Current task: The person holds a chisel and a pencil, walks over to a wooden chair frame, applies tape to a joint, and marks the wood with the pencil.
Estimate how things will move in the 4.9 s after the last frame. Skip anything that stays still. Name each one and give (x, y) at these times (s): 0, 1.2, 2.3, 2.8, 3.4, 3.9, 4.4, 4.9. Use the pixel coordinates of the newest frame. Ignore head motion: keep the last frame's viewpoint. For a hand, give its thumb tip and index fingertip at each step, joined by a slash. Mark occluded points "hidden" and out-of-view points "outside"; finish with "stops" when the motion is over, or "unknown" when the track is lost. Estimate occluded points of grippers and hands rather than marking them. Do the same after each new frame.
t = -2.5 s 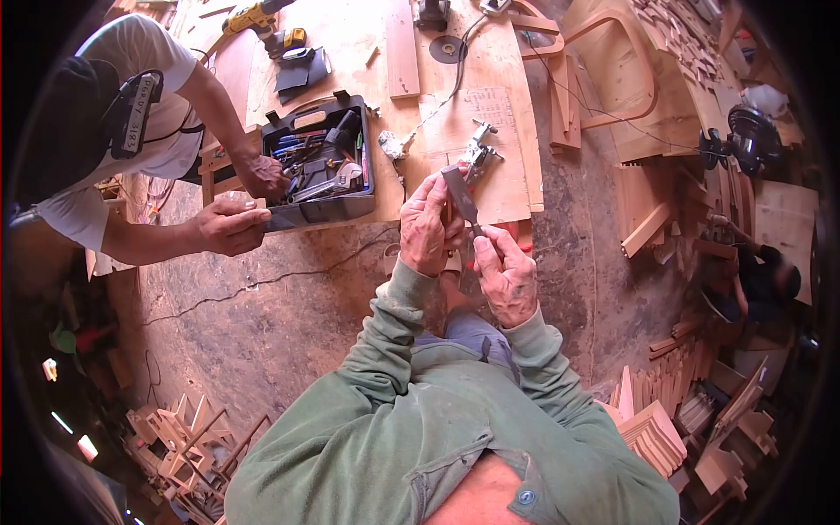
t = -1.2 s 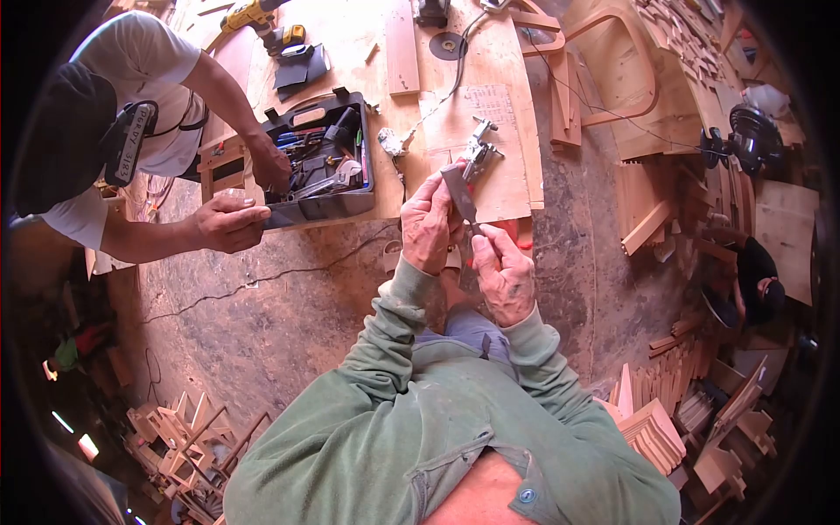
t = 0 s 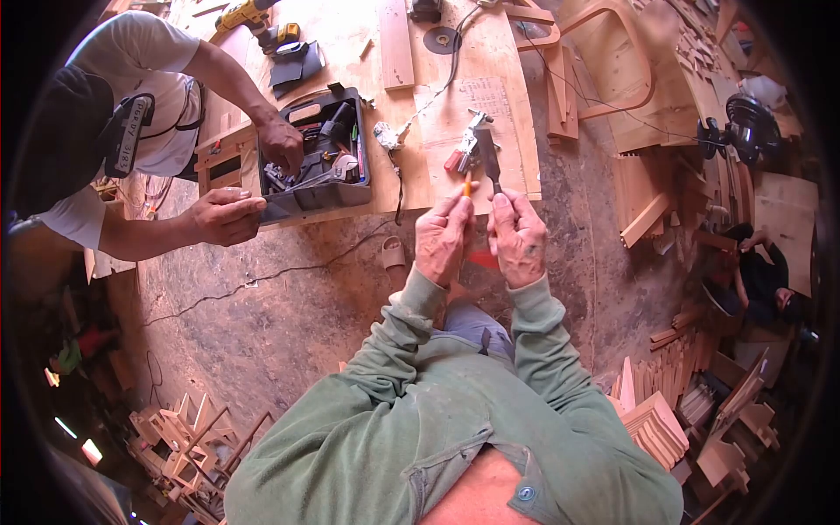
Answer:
chisel with orange handle: (496, 186) (476, 223) (475, 221) (512, 246) (484, 244) stops
yellow pencil: (466, 190) (452, 182) (454, 204) (476, 248) (477, 250) (479, 249) stops
left hand: (466, 201)/(474, 185) (449, 181)/(463, 167) (452, 184)/(468, 176) (480, 238)/(486, 230) (475, 228)/(481, 216) stops
right hand: (496, 206)/(491, 204) (478, 238)/(482, 227) (478, 233)/(480, 225) (509, 256)/(513, 251) (486, 257)/(492, 239) stops

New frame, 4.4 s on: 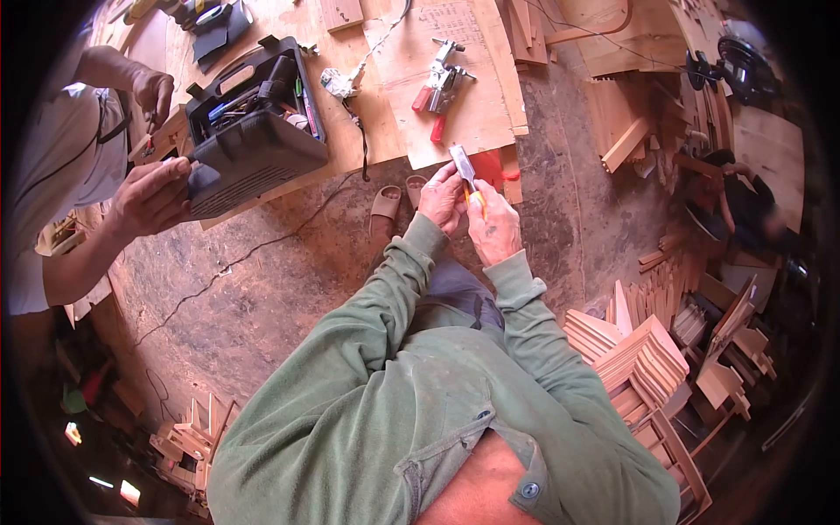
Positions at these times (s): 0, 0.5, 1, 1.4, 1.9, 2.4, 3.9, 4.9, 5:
chisel with orange handle: (472, 188) (473, 187) (474, 187) (475, 190) (486, 178) (443, 174) (633, 259) (704, 213) (703, 208)
yellow pencil: (466, 193) (467, 190) (467, 191) (465, 196) (465, 190) (361, 227) (565, 229) (704, 201) (708, 201)
left hand: (462, 172)/(462, 161) (465, 174)/(463, 162) (467, 172)/(461, 160) (467, 171)/(462, 161) (473, 196)/(474, 187) (386, 230)/(391, 225) (567, 241)/(564, 219) (707, 189)/(699, 213) (710, 187)/(702, 213)
right hand: (476, 200)/(481, 182) (478, 202)/(481, 184) (476, 202)/(481, 182) (478, 202)/(482, 182) (485, 189)/(489, 179) (437, 144)/(438, 143) (647, 230)/(632, 234) (712, 236)/(704, 222) (724, 240)/(712, 232)

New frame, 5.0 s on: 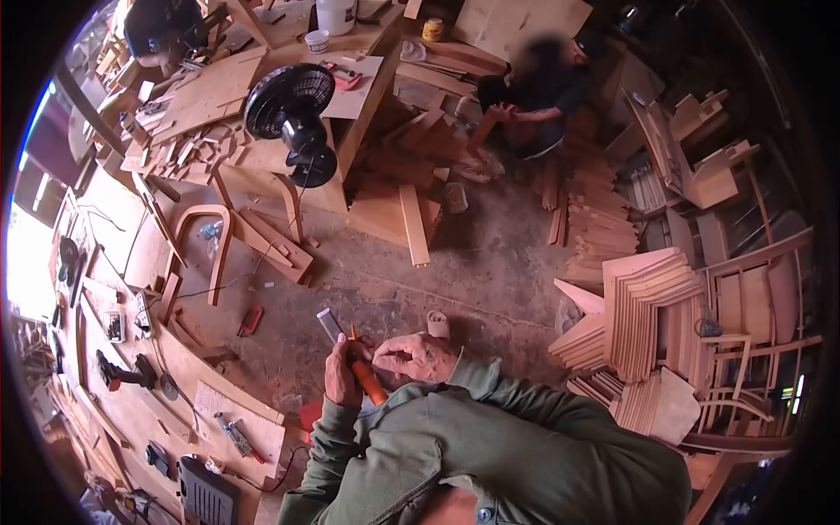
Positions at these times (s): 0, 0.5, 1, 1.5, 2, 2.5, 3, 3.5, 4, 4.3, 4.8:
chisel with orange handle: (352, 358) (436, 272) (451, 203) (454, 184) (522, 171) (535, 176) (532, 184) (560, 160) (559, 143) (566, 143) (557, 181)
yellow pencil: (354, 339) (442, 257) (460, 194) (462, 177) (520, 161) (531, 164) (526, 173) (551, 148) (551, 134) (556, 133) (538, 174)
left hand: (336, 336)/(365, 351) (422, 250)/(444, 275) (448, 184)/(456, 209) (452, 169)/(461, 191) (516, 157)/(527, 174) (528, 162)/(540, 178) (522, 170)/(535, 183) (555, 147)/(562, 158) (546, 135)/(557, 137) (556, 133)/(562, 136) (545, 178)/(557, 178)
right hand: (381, 364)/(381, 359) (486, 262)/(497, 265) (489, 216)/(489, 218) (491, 206)/(484, 205) (542, 178)/(535, 180) (534, 167)/(526, 169) (548, 137)/(546, 114) (546, 114)/(541, 97) (559, 138)/(553, 151) (569, 156)/(552, 157) (548, 173)/(541, 182)

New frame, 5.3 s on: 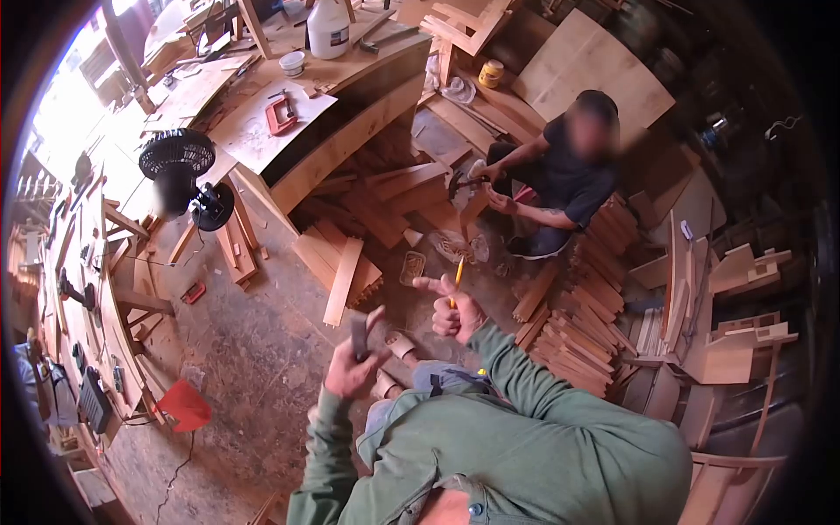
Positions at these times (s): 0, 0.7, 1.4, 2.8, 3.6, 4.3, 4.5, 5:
chisel with orange handle: (360, 346) (307, 318) outside hidden hidden hidden hidden hidden
yellow pencil: (457, 282) (417, 283) (319, 335) hidden (106, 483) hidden hidden hidden
left hand: (384, 354)/(380, 323) (348, 331)/(345, 321) (255, 495)/(264, 484) (99, 489)/(100, 488) unknown
right hand: (446, 277)/(420, 285) (401, 286)/(395, 298) (314, 335)/(315, 339) unknown

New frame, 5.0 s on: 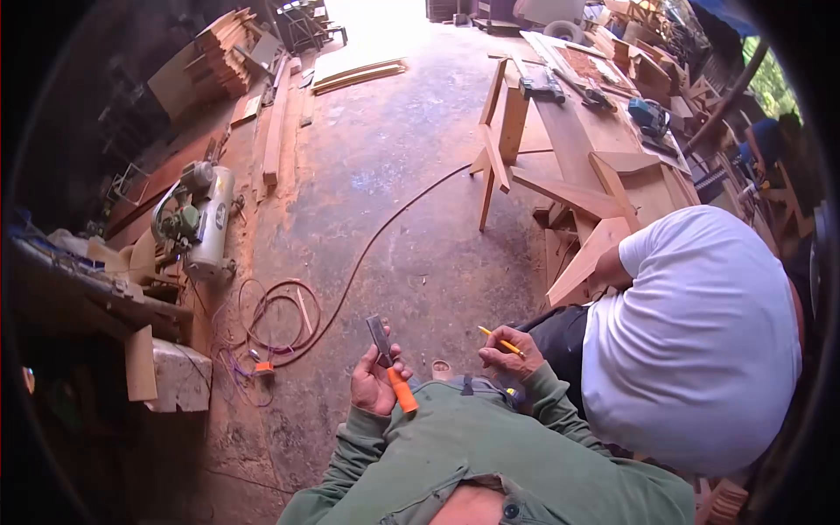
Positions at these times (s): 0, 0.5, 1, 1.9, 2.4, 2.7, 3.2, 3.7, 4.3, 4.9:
chisel with orange handle: (390, 367) (400, 121) (462, 71) (554, 54) (576, 66) (577, 89) (569, 49) hidden hidden hidden
yellow pencil: (503, 343) (474, 201) (505, 142) (551, 140) (528, 103) (497, 86) (421, 53) (292, 26) (153, 148) (83, 410)
left hand: (370, 347)/(386, 331) (393, 160)/(411, 165) (452, 96)/(461, 99) (547, 67)/(547, 74) (572, 75)/(572, 77) (575, 84)/(579, 87) (557, 113)/(564, 117) outside/(383, 3) (290, 80)/(294, 95) (109, 475)/(115, 469)
right hand: (484, 349)/(489, 350) (459, 201)/(460, 205) (497, 127)/(486, 144) (554, 133)/(545, 139) (531, 101)/(524, 107) (515, 104)/(513, 111) (459, 122)/(459, 127) (302, 5)/(295, 0) (196, 79)/(181, 70) (74, 389)/(67, 376)

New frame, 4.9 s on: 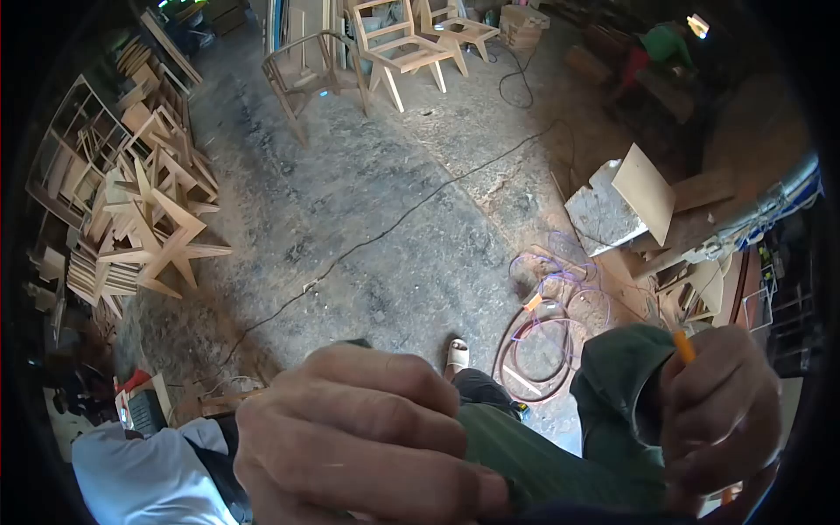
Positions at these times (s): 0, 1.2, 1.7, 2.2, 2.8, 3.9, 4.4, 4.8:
yellow pencil: (696, 374) outside outside outside outside hidden hidden (478, 23)
roll of masking tape: (432, 29) (432, 29) (432, 29) (432, 29) (432, 29) (439, 30) (446, 30) (467, 29)
left hand: outside/(447, 511) outside outside outside outside (443, 30)/(440, 26) (449, 27)/(448, 29) (464, 22)/(465, 24)
right hand: (667, 520)/(697, 512) outside outside outside outside (483, 8)/(481, 10) (481, 31)/(480, 32) (476, 23)/(474, 22)

